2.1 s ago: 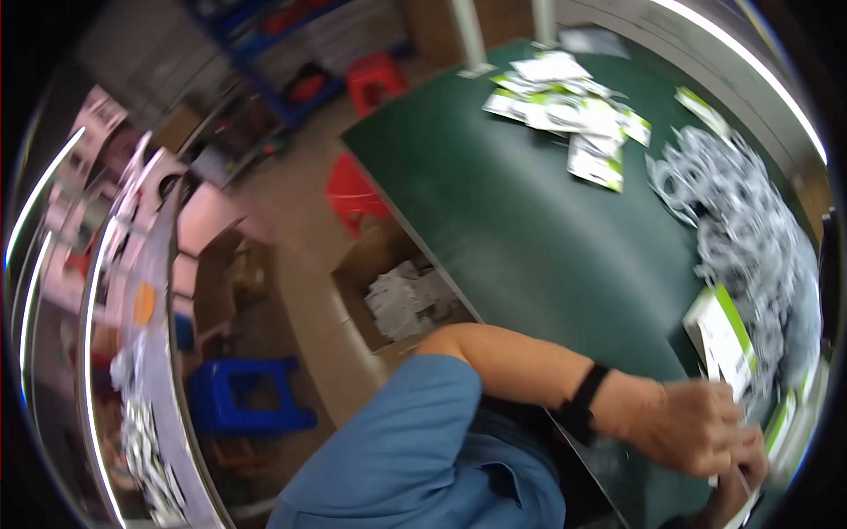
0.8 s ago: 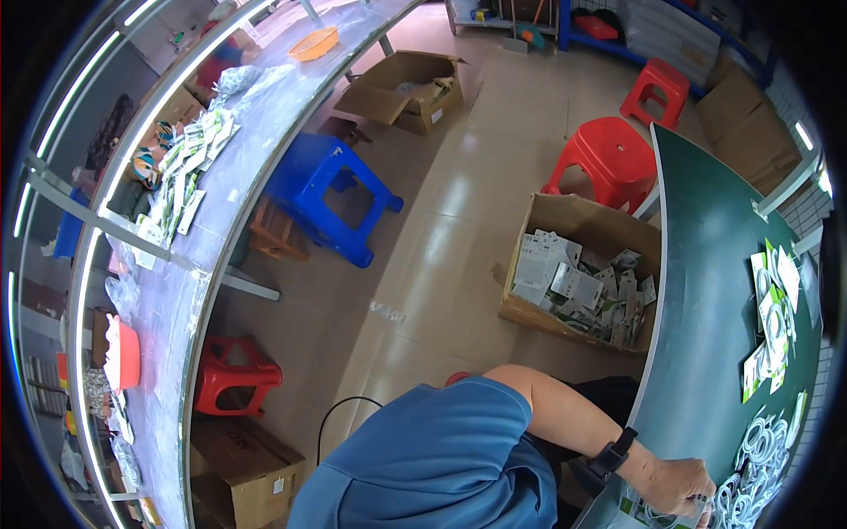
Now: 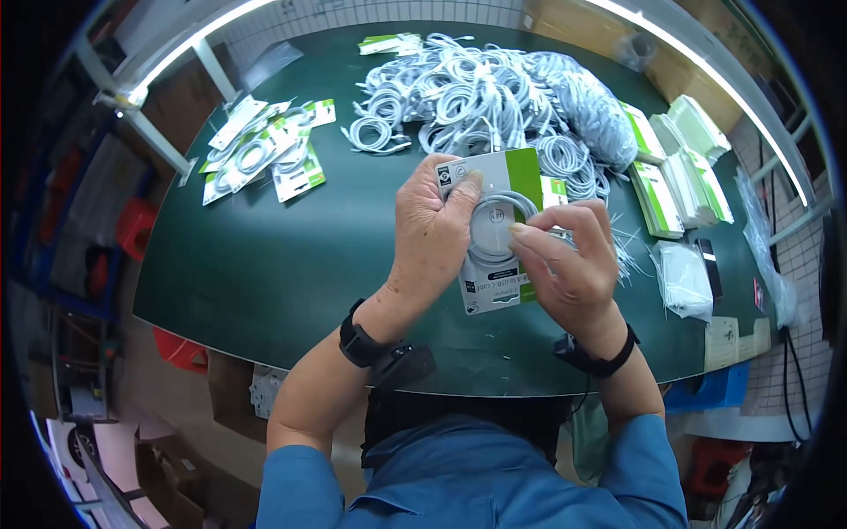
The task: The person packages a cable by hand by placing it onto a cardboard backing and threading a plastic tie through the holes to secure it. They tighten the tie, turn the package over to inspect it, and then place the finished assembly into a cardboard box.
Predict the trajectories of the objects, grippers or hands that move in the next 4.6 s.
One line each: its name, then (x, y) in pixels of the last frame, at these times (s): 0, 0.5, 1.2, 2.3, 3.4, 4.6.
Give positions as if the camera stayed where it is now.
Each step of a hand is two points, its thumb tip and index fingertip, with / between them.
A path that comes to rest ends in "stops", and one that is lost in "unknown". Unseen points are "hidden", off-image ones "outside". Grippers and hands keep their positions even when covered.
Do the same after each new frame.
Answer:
green and white backing card: (494, 231) (512, 246) (508, 231) (507, 242) (516, 264) (514, 256)
coiled white cable: (500, 227) (510, 248) (514, 237) (513, 241) (517, 264) (515, 264)
white plastic zip tie: (519, 227) (517, 226) (523, 212) (534, 277) (526, 243) hidden
left hand: (475, 174)/(476, 178) (507, 197)/(507, 194) (516, 218)/(520, 197) (503, 224)/(504, 202) (517, 245)/(516, 225) (518, 249)/(513, 223)
right hand: (527, 239)/(523, 230) (524, 235)/(524, 229) (525, 224)/(532, 221) (510, 269)/(530, 263) (534, 247)/(536, 234) (537, 244)/(533, 234)

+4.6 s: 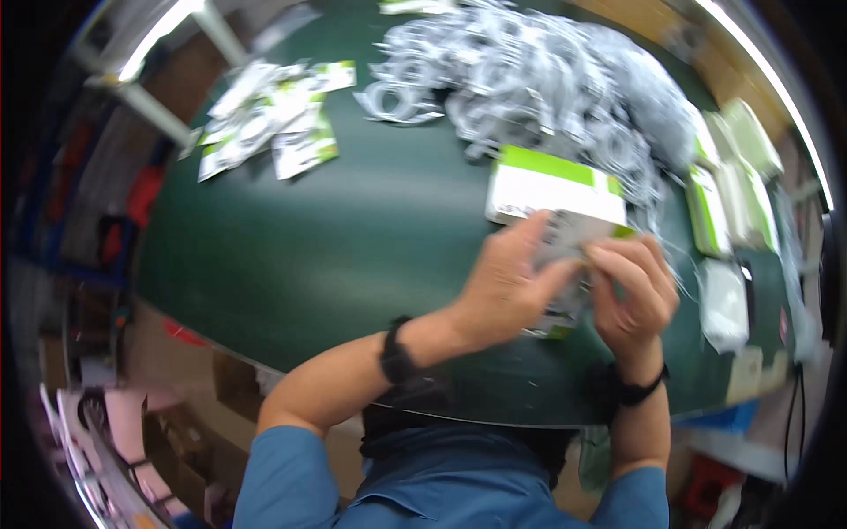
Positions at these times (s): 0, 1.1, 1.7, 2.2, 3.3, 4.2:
green and white backing card: (569, 271) (591, 288) hidden hidden (550, 243) (573, 224)
coiled white cable: (569, 280) (594, 290) hidden hidden (562, 240) (578, 220)
left hand: (575, 263)/(573, 228) (591, 283)/(589, 240) (668, 253)/(659, 234) (670, 221)/(658, 202) (553, 203)/(540, 184) (561, 270)/(582, 246)
right hand: (598, 259)/(597, 250) (634, 235)/(619, 227) (677, 259)/(682, 241) (651, 218)/(654, 198) (595, 251)/(585, 227) (598, 241)/(583, 217)

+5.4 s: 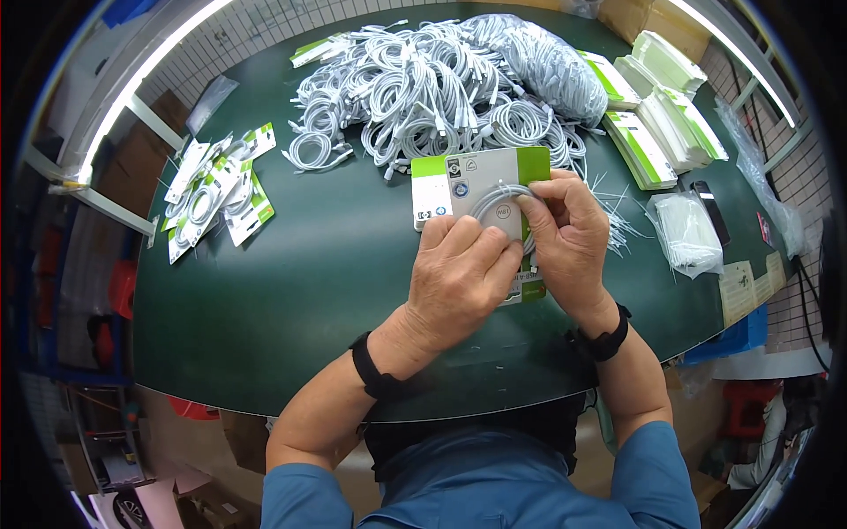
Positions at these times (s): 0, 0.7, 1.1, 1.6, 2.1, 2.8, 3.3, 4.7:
green and white backing card: (500, 225) (499, 244) (261, 160) (224, 183) stops
coiled white cable: (503, 221) (504, 237) (255, 153) (221, 183) stops
coiled white cable: (311, 151) (311, 151) (311, 151) (311, 151) (312, 144) (479, 184) (505, 186) (459, 261)
left hand: (501, 264)/(512, 248) (479, 258)/(481, 238) (236, 180)/(244, 184) (314, 179)/(307, 156) (316, 168)/(303, 171) (489, 247)/(505, 202) (460, 204)/(490, 208) (462, 251)/(462, 222)
right hand: (521, 200)/(529, 188) (523, 216)/(524, 197) (516, 200)/(510, 183) (481, 242)/(480, 238) (477, 250)/(475, 244) (510, 215)/(475, 212) (559, 184)/(509, 169) (476, 253)/(484, 286)

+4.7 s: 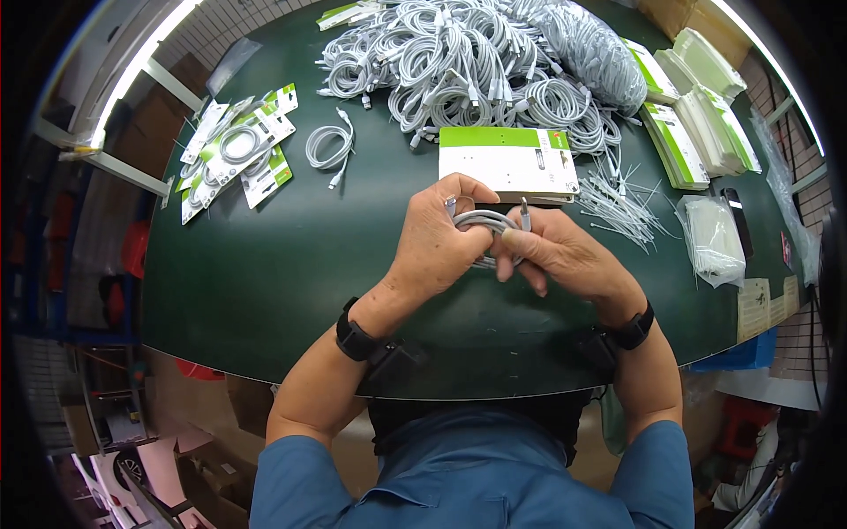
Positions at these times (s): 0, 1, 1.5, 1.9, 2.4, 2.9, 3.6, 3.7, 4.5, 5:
coiled white cable: (484, 238) (495, 233) (544, 183) (552, 184) (529, 197) (551, 233) (611, 147) (605, 148) (633, 136) (527, 185)
green and white backing card: (507, 160) (507, 160) (507, 160) (507, 160) (507, 160) (507, 160) (523, 161) (513, 162) (524, 159) (492, 209)
left hand: (488, 227)/(490, 197) (492, 228)/(483, 171) (551, 258)/(569, 180) (540, 243)/(574, 228) (512, 248)/(535, 233) (513, 280)/(537, 278) (514, 189)/(519, 131) (502, 191)/(511, 124) (489, 162)/(501, 140) (499, 252)/(499, 245)
right hand: (503, 231)/(507, 266) (499, 246)/(496, 279) (547, 187)/(523, 211) (562, 184)/(543, 142) (557, 237)/(558, 166) (549, 286)/(549, 250) (593, 191)/(598, 174) (592, 183)/(596, 168) (618, 172)/(625, 163) (527, 228)/(531, 216)

